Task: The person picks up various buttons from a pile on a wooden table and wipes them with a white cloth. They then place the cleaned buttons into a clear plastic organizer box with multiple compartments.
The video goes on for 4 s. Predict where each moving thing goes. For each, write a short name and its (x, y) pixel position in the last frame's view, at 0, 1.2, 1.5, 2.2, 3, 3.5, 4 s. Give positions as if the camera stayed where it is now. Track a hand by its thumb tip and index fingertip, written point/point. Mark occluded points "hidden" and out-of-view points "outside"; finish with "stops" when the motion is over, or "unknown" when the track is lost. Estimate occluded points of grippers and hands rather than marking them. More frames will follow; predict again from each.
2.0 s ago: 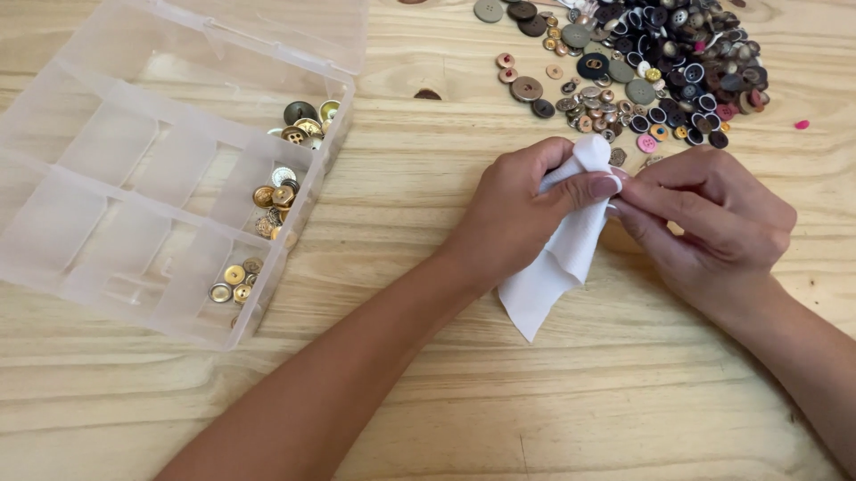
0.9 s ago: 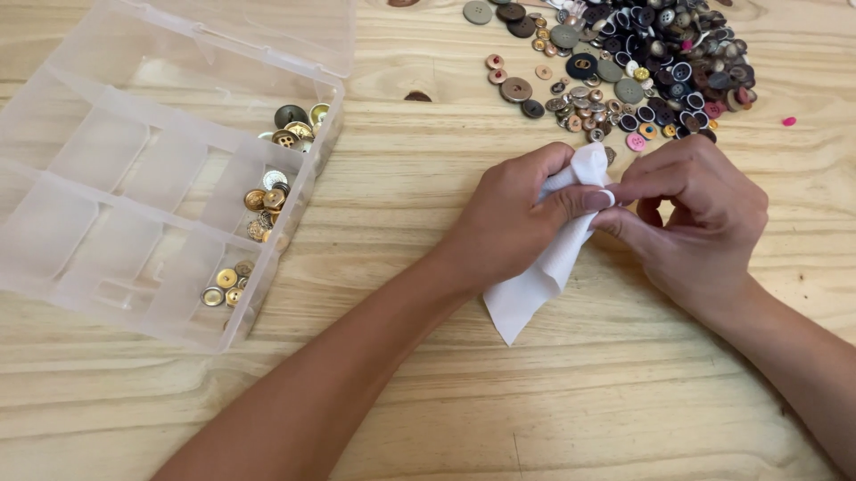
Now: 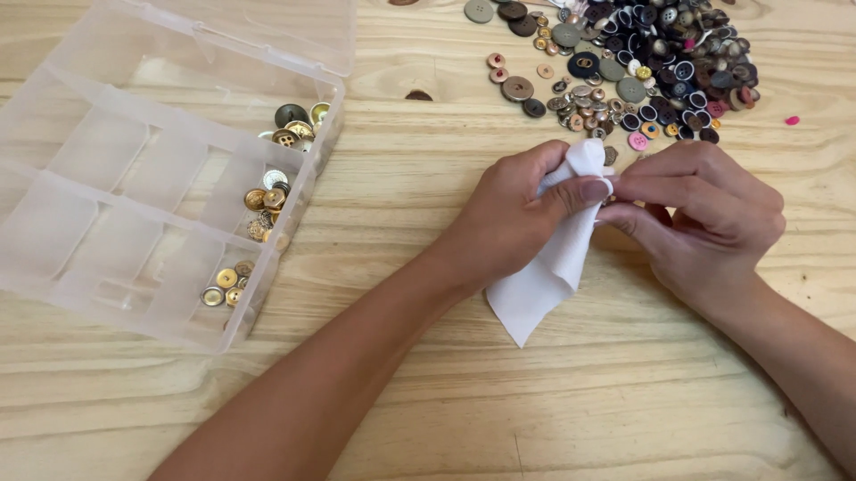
right hand: (593, 213)/(618, 190) (597, 199)/(622, 192) (605, 193)/(617, 181) (599, 197)/(621, 190) (595, 213)/(622, 202) (597, 202)/(620, 190) (600, 206)/(627, 199)

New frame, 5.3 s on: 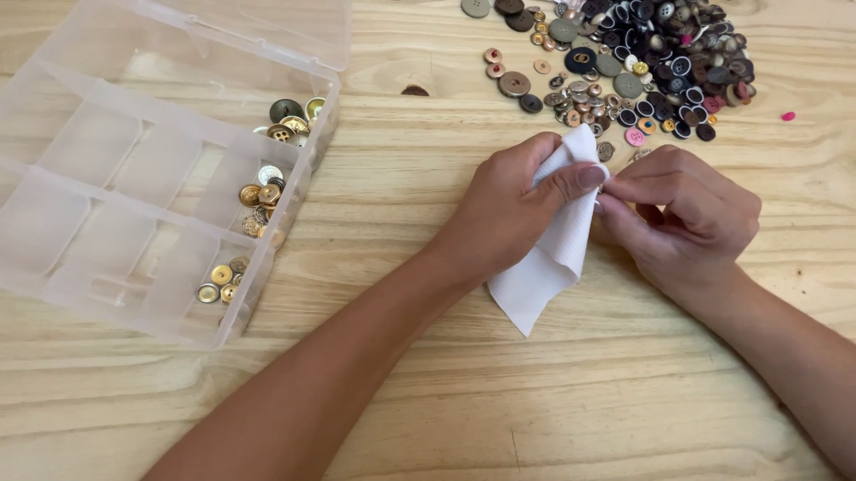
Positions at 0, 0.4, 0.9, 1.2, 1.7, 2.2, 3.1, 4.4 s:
white cloth: (548, 249) (550, 248) (547, 247) (548, 247) (551, 242) (550, 246) (496, 317) (486, 322)
left hand: (603, 164)/(565, 192) (608, 167)/(573, 190) (600, 162)/(580, 183) (607, 169)/(577, 191) (606, 162)/(565, 189) (606, 166)/(574, 189) (529, 253)/(520, 243) (526, 247)/(522, 242)
right hand: (593, 195)/(611, 190) (600, 192)/(610, 175) (599, 195)/(605, 174) (599, 194)/(614, 180) (602, 187)/(609, 176) (600, 196)/(608, 181) (537, 261)/(540, 244) (534, 267)/(535, 248)

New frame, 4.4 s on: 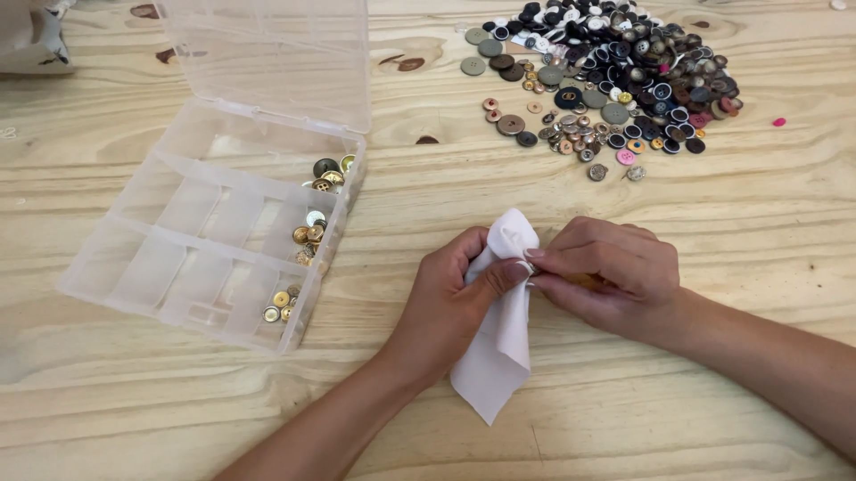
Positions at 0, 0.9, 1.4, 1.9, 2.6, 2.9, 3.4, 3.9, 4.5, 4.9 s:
white cloth: (498, 326) (503, 310) hidden hidden (510, 308) (510, 287) (518, 292) (527, 283) stops
small shiny metal button: (532, 270) (568, 247) hidden hidden hidden hidden hidden hidden hidden hidden
left hand: (525, 259)/(523, 256) (508, 233)/(514, 232) unknown
right hand: (534, 276)/(531, 259) (570, 251)/(570, 225) (287, 260)/(266, 266) (277, 249)/(297, 276) (597, 11)/(606, 6) (604, 23)/(609, 25) (627, 60)/(622, 55) (630, 82)/(605, 88) (614, 88)/(585, 87) (623, 86)/(582, 86)

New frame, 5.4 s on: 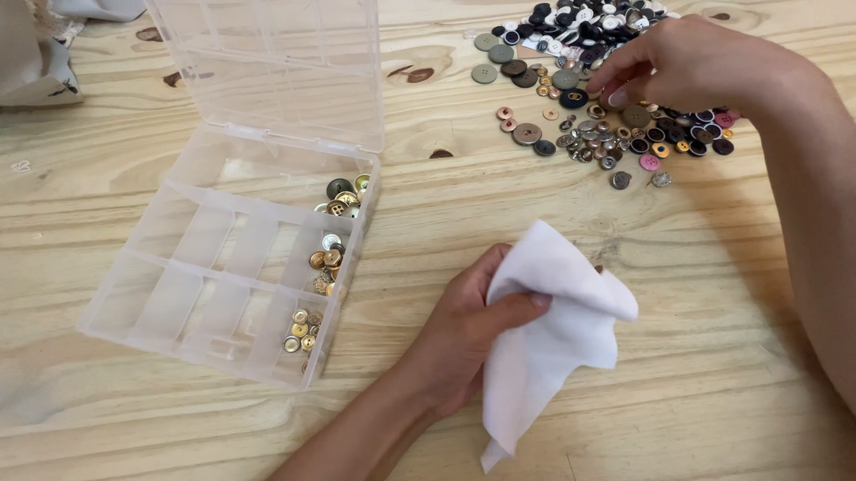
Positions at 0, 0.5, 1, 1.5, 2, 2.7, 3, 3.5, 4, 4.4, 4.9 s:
white cloth: (551, 331) (562, 342) (545, 300) (535, 297) (545, 288) (541, 295) (541, 297) (548, 301) (554, 298) (539, 301) (533, 302)
small dark bronze button: hidden hidden hidden hidden hidden hidden hidden hidden hidden (590, 185) (537, 259)
left hand: (547, 300)/(541, 277) (583, 336)/(572, 316) (522, 265)/(504, 252) (544, 299)/(546, 259) (536, 302)/(546, 262) (537, 287)/(546, 263) (540, 291)/(549, 264) (545, 295)/(553, 268) (546, 294)/(557, 268) (520, 258)/(543, 249) (520, 263)/(532, 248)
right hand: (625, 99)/(592, 94) (606, 109)/(582, 97) (543, 277)/(521, 247) (535, 261)/(536, 251) (557, 176)/(523, 165) (665, 153)/(649, 116) (640, 212)/(616, 170) (626, 157)/(588, 134) (586, 147)/(578, 133) (600, 190)/(584, 178) (572, 242)/(549, 235)

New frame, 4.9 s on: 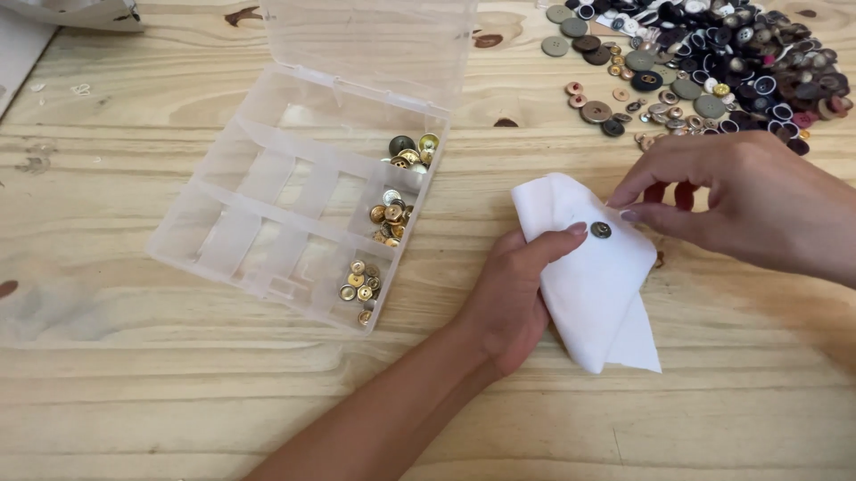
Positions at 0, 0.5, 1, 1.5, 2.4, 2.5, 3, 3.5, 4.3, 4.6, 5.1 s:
white cloth: (591, 273) (585, 267) (586, 262) (583, 268) (596, 275) (594, 273) (587, 268) (584, 268) (582, 274) (582, 262) (575, 262)
small dark bronze button: (601, 230) (583, 214) (599, 203) (591, 215) (614, 227) (608, 238) (604, 229) (600, 229) (591, 260) (624, 208) (586, 230)
left hand: (585, 231)/(594, 220) (568, 244)/(576, 229) (570, 245)/(576, 234) (587, 225)/(590, 220) (586, 231)/(565, 260) (589, 232)/(565, 260) (582, 224)/(570, 248) (579, 224)/(573, 242) (577, 217)/(572, 241) (575, 213)/(573, 233) (567, 214)/(571, 228)
right hand: (637, 217)/(612, 208) (592, 225)/(580, 215) (597, 228)/(593, 208) (604, 222)/(597, 210) (613, 226)/(617, 229) (612, 237)/(615, 242) (619, 217)/(604, 233) (612, 223)/(599, 232) (604, 214)/(603, 229) (637, 190)/(631, 198) (598, 214)/(591, 222)

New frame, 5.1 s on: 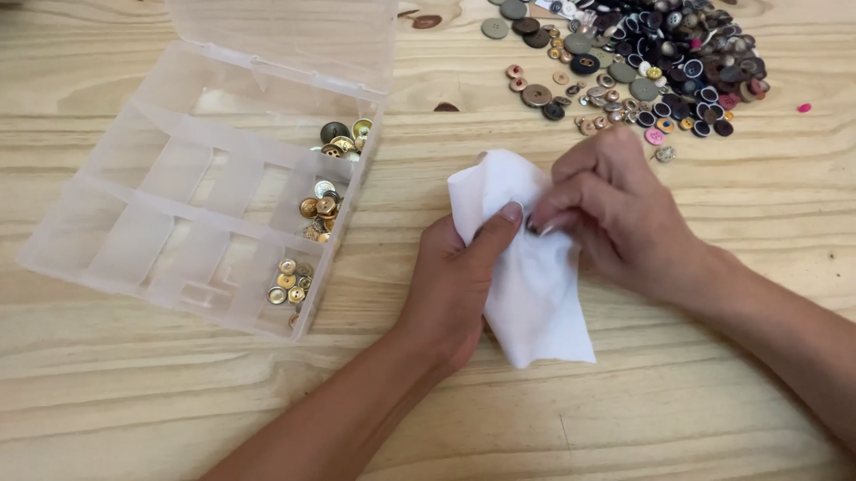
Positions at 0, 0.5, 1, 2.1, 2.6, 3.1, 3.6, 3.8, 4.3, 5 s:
white cloth: (524, 261) (529, 262) (542, 247) (551, 262) (548, 265) (532, 253) (545, 256) (527, 252) (543, 255) (513, 257)
small dark bronze button: (534, 227) (553, 243) (566, 208) hidden hidden hidden hidden hidden hidden hidden
left hand: (515, 211)/(519, 225) (520, 211)/(523, 231) (520, 232)/(528, 216) (557, 238)/(537, 247) (527, 225)/(528, 240) (530, 224)/(527, 235) (537, 227)/(525, 242) (521, 228)/(515, 244) (551, 225)/(510, 255) (529, 223)/(532, 210)
right hand: (545, 210)/(539, 219) (565, 214)/(555, 231) (578, 192)/(570, 193) (550, 204)/(538, 215) (554, 212)/(536, 205) (549, 221)/(537, 209) (552, 221)/(542, 211) (552, 220)/(540, 207) (558, 212)/(558, 215) (548, 220)/(554, 198)

